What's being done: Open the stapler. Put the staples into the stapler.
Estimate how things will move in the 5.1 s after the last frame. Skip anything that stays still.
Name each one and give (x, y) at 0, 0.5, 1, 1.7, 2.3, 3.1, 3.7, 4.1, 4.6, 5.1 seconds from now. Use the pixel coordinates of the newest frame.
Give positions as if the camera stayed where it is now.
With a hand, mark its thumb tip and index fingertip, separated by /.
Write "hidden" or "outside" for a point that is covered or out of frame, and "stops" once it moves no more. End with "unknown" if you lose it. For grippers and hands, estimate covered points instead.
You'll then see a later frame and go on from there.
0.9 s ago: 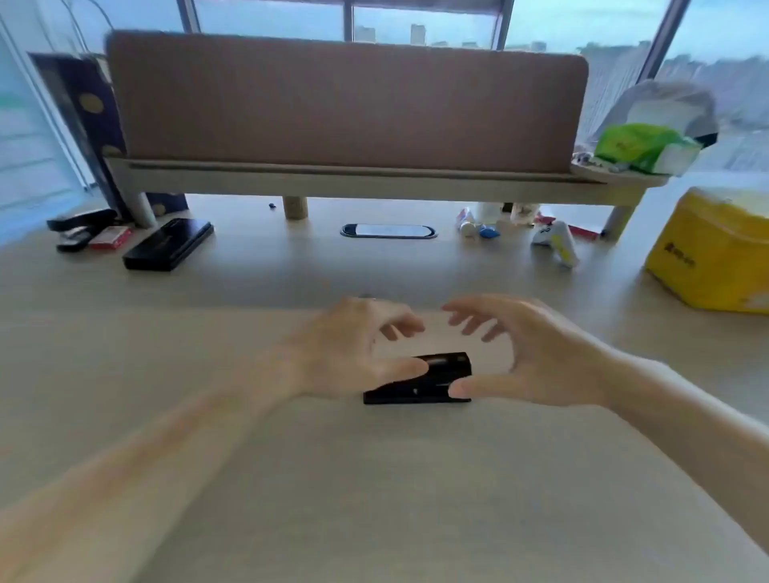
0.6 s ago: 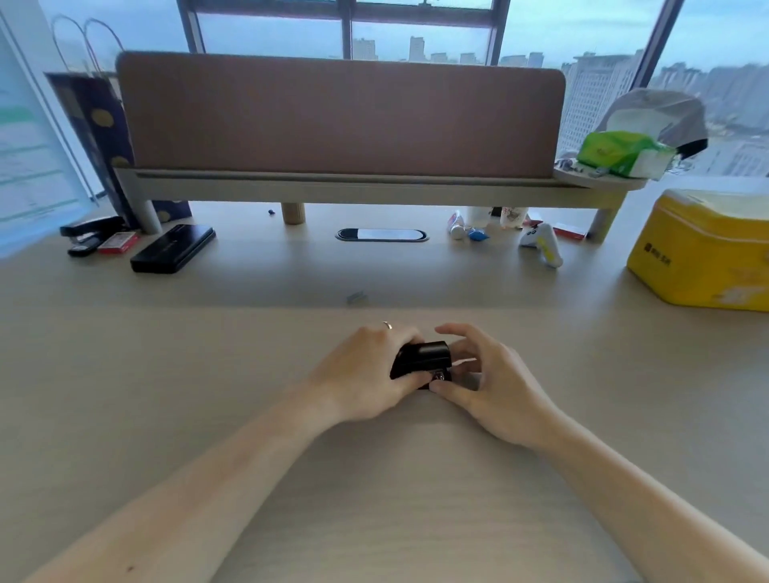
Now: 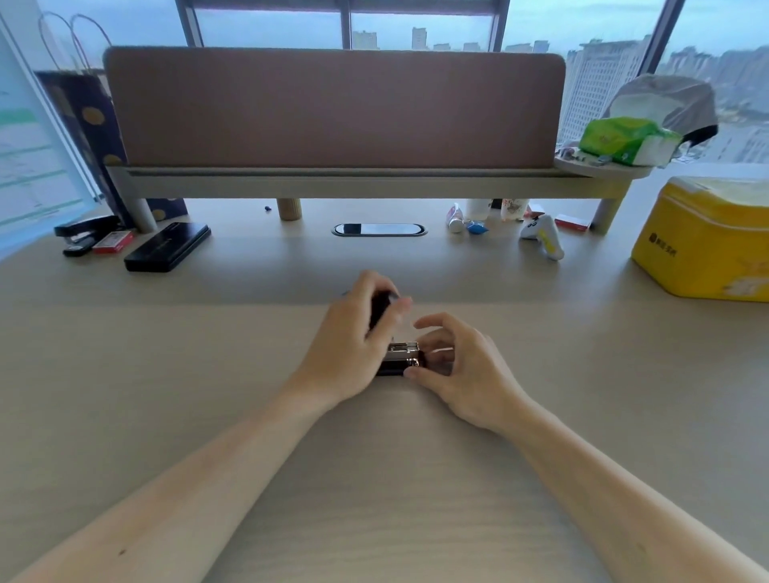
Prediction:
black stapler: (394, 353) (357, 356) (357, 359) (362, 356) (362, 356) (362, 356) (362, 356) (367, 360) (374, 362) (377, 362)
silver strip of staples: (348, 294) (348, 294) (348, 294) (356, 290) (357, 282) (384, 314) (385, 313) (385, 336) (394, 340) (401, 343)
left hand: (405, 300)/(395, 304) (249, 319)/(266, 307) (330, 364)/(334, 349) (355, 295)/(344, 285) (353, 290)/(353, 288) (384, 321)/(385, 311) (375, 319)/(369, 315) (376, 335)/(379, 335) (383, 337)/(387, 339) (389, 341)/(395, 339)
right hand: (409, 374)/(416, 331) (409, 374)/(414, 335) (410, 373)/(414, 334) (423, 322)/(416, 305) (419, 309)/(409, 314) (397, 306)/(389, 323) (398, 315)/(396, 314) (409, 359)/(406, 348) (416, 353)/(412, 352) (421, 353)/(416, 351)

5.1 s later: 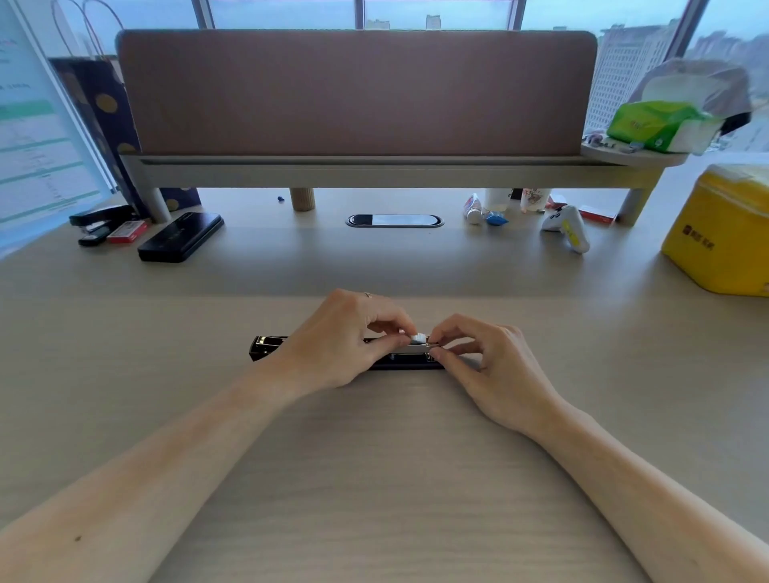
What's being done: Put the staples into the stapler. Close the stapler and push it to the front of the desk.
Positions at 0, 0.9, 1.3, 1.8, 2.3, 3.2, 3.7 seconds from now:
black stapler: (394, 358) (394, 355) (396, 355) (379, 352) (404, 347) (422, 346) (397, 345)
left hand: (406, 336)/(413, 335) (391, 340)/(388, 336) (397, 352)/(393, 340) (316, 352)/(332, 335) (416, 357)/(418, 332) (438, 296)/(403, 341) (371, 357)/(364, 335)
right hand: (439, 349)/(435, 347) (439, 349)/(435, 346) (439, 348)/(435, 344) (438, 354)/(440, 330) (437, 352)/(446, 312) (427, 355)/(440, 308) (422, 383)/(431, 317)

